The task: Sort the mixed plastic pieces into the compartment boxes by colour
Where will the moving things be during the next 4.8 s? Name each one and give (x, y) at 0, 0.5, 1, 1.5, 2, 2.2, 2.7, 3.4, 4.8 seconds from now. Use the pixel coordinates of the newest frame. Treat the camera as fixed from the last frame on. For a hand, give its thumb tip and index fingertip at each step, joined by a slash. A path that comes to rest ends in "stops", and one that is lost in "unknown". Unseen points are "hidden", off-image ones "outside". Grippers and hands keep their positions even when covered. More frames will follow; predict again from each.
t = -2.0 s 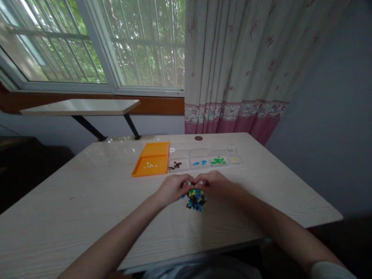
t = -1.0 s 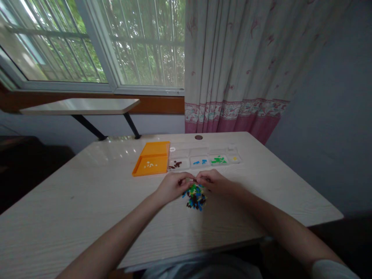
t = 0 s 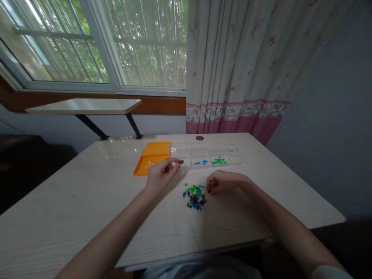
small brown plastic piece: (181, 162) (173, 158) hidden hidden hidden hidden hidden hidden hidden
small brown plastic piece: (209, 191) (208, 190) (204, 185) (195, 181) (189, 172) (181, 165) (180, 164) hidden hidden
left hand: (177, 165)/(178, 162) (172, 162)/(171, 160) (177, 169)/(178, 167) (193, 183)/(193, 180) (186, 175)/(187, 173) (180, 168)/(180, 165) (179, 167)/(179, 165) (174, 166)/(174, 164) (191, 179)/(192, 179)
right hand: (213, 194)/(209, 193) (212, 191)/(208, 191) (207, 186)/(205, 187) (197, 181)/(197, 182) (200, 181)/(201, 182) (207, 183)/(207, 185) (209, 184)/(207, 186) (204, 186)/(205, 186) (197, 179)/(195, 176)

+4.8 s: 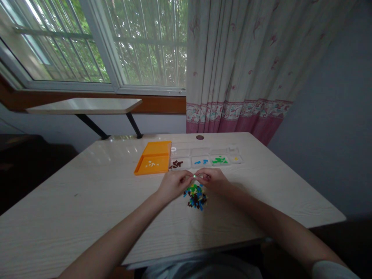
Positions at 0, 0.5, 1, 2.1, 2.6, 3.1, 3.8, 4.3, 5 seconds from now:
small green plastic piece: (194, 177) (206, 162) (207, 162) (221, 156) hidden hidden hidden hidden hidden
small green plastic piece: hidden hidden hidden hidden hidden (193, 178) (196, 176) (208, 162) (222, 157)
left hand: (192, 178)/(192, 178) (186, 184)/(187, 184) (185, 183)/(185, 187) (184, 183)/(183, 186) (185, 183)/(186, 184) (191, 181)/(193, 180) (191, 181)/(189, 181) (185, 196)/(182, 194) (181, 193)/(183, 193)
right hand: (197, 179)/(195, 176) (208, 166)/(206, 163) (209, 166)/(207, 163) (224, 157)/(222, 158) (202, 179)/(199, 180) (196, 183)/(195, 179) (199, 178)/(198, 177) (211, 166)/(208, 163) (223, 156)/(223, 156)

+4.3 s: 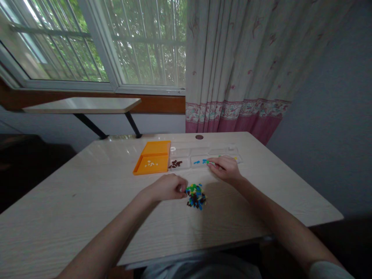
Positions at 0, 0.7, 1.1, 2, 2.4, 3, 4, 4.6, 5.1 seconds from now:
small green plastic piece: (207, 161) (221, 156) hidden hidden hidden hidden hidden hidden hidden
small blue plastic piece: hidden hidden (184, 192) (192, 183) (208, 160) (208, 162) hidden hidden hidden
left hand: (184, 196)/(181, 194) (180, 192)/(182, 193) (178, 194)/(181, 192) (189, 184)/(191, 184) (186, 187)/(187, 188) (185, 187)/(185, 190) (184, 188)/(185, 190) (185, 183)/(188, 184) (191, 183)/(192, 182)
right hand: (210, 165)/(207, 162) (222, 156)/(222, 156) (225, 155)/(224, 156) (196, 185)/(195, 183) (209, 164)/(208, 163) (210, 165)/(206, 162) (206, 167)/(205, 166) (198, 182)/(196, 181) (195, 185)/(194, 183)

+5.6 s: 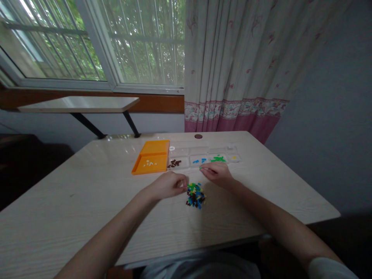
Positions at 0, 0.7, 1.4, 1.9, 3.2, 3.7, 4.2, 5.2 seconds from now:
small green plastic piece: (201, 167) (205, 162) (220, 154) hidden hidden hidden hidden hidden
small brown plastic piece: hidden hidden hidden hidden (194, 178) (194, 177) (187, 169) (181, 163)
left hand: (186, 188)/(185, 189) (182, 192)/(184, 191) (184, 188)/(184, 191) (190, 180)/(189, 184) (191, 180)/(191, 180) (190, 179)/(191, 179) (185, 172)/(185, 170) (180, 166)/(180, 165)
right hand: (202, 170)/(201, 169) (208, 165)/(206, 163) (223, 155)/(221, 155) (197, 180)/(196, 176) (198, 179)/(195, 178) (198, 179)/(196, 177) (200, 183)/(199, 182) (201, 183)/(199, 184)

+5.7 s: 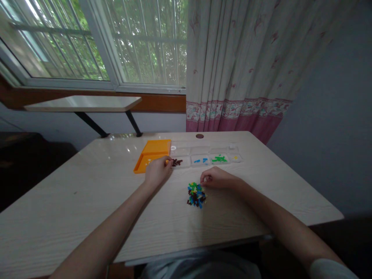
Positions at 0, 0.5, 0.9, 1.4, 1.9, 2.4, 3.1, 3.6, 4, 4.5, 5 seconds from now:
small blue plastic piece: hidden (201, 184) (197, 179) (195, 177) (198, 171) (209, 159) (207, 158) hidden hidden hidden hidden
left hand: (172, 161)/(170, 161) (176, 164)/(175, 163) (193, 184)/(195, 182) (191, 179)/(193, 179) (192, 177)/(192, 175) (186, 182)/(194, 182) (186, 184)/(194, 184) (188, 180)/(191, 178) (188, 182)/(191, 182) (188, 182)/(189, 183) (190, 178)/(191, 179)
right hand: (203, 186)/(202, 185) (208, 184)/(202, 186) (201, 181)/(198, 181) (198, 180)/(197, 179) (201, 173)/(200, 171) (211, 161)/(210, 159) (210, 160)/(209, 159) (205, 168)/(202, 167) (198, 179)/(196, 179) stops

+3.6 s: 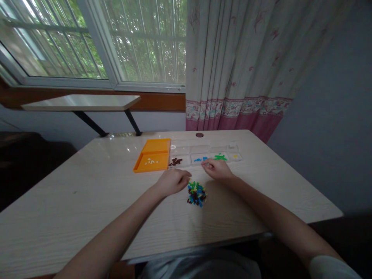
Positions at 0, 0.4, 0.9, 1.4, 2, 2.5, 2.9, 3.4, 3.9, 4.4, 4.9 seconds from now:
small yellow plastic piece: hidden hidden hidden (193, 177) (194, 175) (213, 154) (212, 155) (219, 149) (237, 153) hidden hidden
left hand: (188, 179)/(191, 177) (188, 181)/(190, 181) (187, 181)/(189, 182) (190, 177)/(191, 178) (192, 175)/(192, 176) (184, 182)/(185, 185) (183, 183)/(187, 185) (182, 182)/(186, 184) (183, 181)/(187, 183) (185, 182)/(189, 184) (192, 175)/(189, 179)
right hand: (204, 167)/(202, 166) (198, 177)/(196, 178) (198, 178)/(195, 178) (197, 179)/(194, 179) (196, 178)/(194, 177) (215, 157)/(213, 156) (214, 157)/(212, 156) (221, 153)/(219, 151) (239, 154)/(238, 154) (220, 158)/(218, 159) (194, 178)/(194, 174)

